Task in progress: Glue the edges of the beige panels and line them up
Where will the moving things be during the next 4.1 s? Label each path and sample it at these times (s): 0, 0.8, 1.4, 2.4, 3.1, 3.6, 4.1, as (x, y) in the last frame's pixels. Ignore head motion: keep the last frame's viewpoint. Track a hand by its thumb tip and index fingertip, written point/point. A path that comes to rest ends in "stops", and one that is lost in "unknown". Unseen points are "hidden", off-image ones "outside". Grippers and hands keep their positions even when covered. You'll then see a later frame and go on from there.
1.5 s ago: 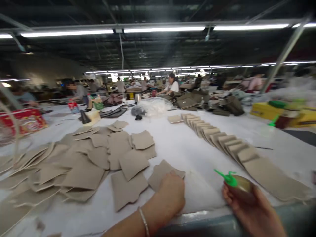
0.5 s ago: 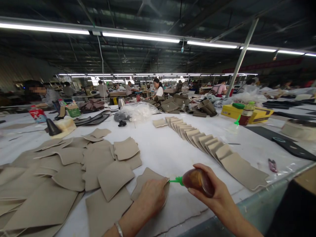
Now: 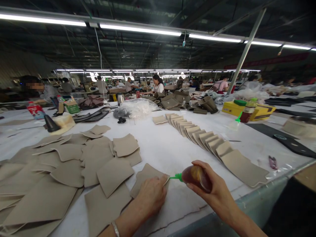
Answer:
glue bottle with green nozzle: (195, 177) (198, 178) (200, 179) (198, 198) (198, 205) (197, 194) (199, 179)
right hand: (190, 181)/(193, 165) (194, 179)/(197, 165) (196, 181)/(199, 166) (196, 198)/(198, 179) (197, 205)/(198, 184) (196, 199)/(198, 182) (196, 182)/(201, 168)

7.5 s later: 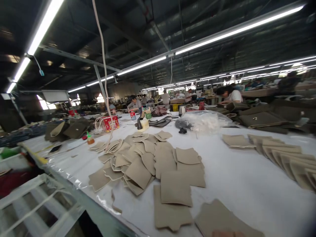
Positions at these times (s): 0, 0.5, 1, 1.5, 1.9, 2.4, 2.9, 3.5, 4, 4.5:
beige panel: hidden (234, 234) (229, 226) (227, 225) (227, 225) (229, 227) (229, 228) stops

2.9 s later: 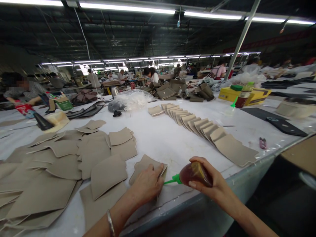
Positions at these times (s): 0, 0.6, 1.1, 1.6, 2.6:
glue bottle with green nozzle: (195, 174) (193, 189) (195, 186) (193, 193) (197, 177)
right hand: (190, 177)/(192, 160) (191, 192)/(190, 170) (192, 195)/(194, 173) (193, 200)/(193, 176) (193, 180)/(197, 163)

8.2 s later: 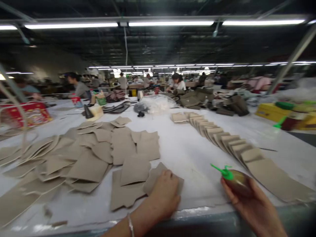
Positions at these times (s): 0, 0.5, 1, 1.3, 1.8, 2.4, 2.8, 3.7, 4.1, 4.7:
glue bottle with green nozzle: (238, 182) (252, 199) (234, 189) (224, 183) (217, 182) (219, 178) (218, 182) (217, 190) (218, 193) (219, 197)
beige panel: (160, 178) (163, 178) (167, 175) stops
left hand: (179, 195)/(181, 185) (175, 189)/(179, 186) (177, 178)/(181, 173) (179, 179)/(186, 179) (180, 180)/(186, 181) (179, 181)/(187, 177) (179, 181)/(186, 176) (178, 180)/(185, 173) stops
right hand: (255, 179)/(244, 176) (263, 194)/(249, 181) (230, 190)/(236, 174) (217, 186)/(226, 170) (209, 184)/(214, 167) (213, 182)/(219, 168) (212, 187)/(217, 171) (213, 197)/(216, 179) (215, 199)/(218, 180) (217, 203)/(218, 182)

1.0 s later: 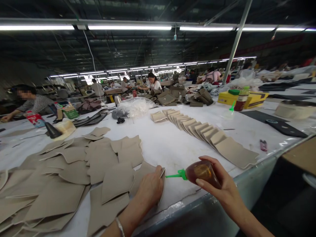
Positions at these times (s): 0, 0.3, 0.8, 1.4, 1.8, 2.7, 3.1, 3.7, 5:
glue bottle with green nozzle: (200, 173) (193, 171) (189, 171) (190, 167) (190, 171) (190, 179) (191, 180) (193, 184) (193, 192)
left hand: (159, 178)/(162, 172) (160, 179)/(166, 177) (160, 180)/(167, 178) (160, 180)/(168, 174) (160, 180)/(167, 173) (159, 180)/(165, 171) stops
right hand: (198, 176)/(201, 159) (189, 175)/(193, 158) (183, 175)/(185, 158) (186, 172)/(190, 157) (186, 177)/(189, 161) (187, 186)/(189, 168) (189, 187)/(190, 169) (192, 190)/(191, 170) (191, 195)/(193, 177)

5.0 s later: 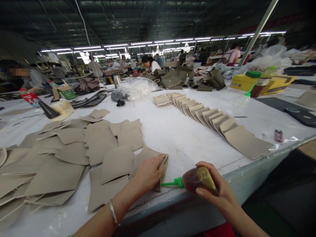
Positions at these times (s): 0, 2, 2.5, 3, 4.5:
glue bottle with green nozzle: (198, 180) hidden hidden hidden (220, 158)
beige panel: (148, 165) hidden (168, 105) stops
beige panel: (131, 139) (131, 139) (125, 131) (157, 147) (151, 160)

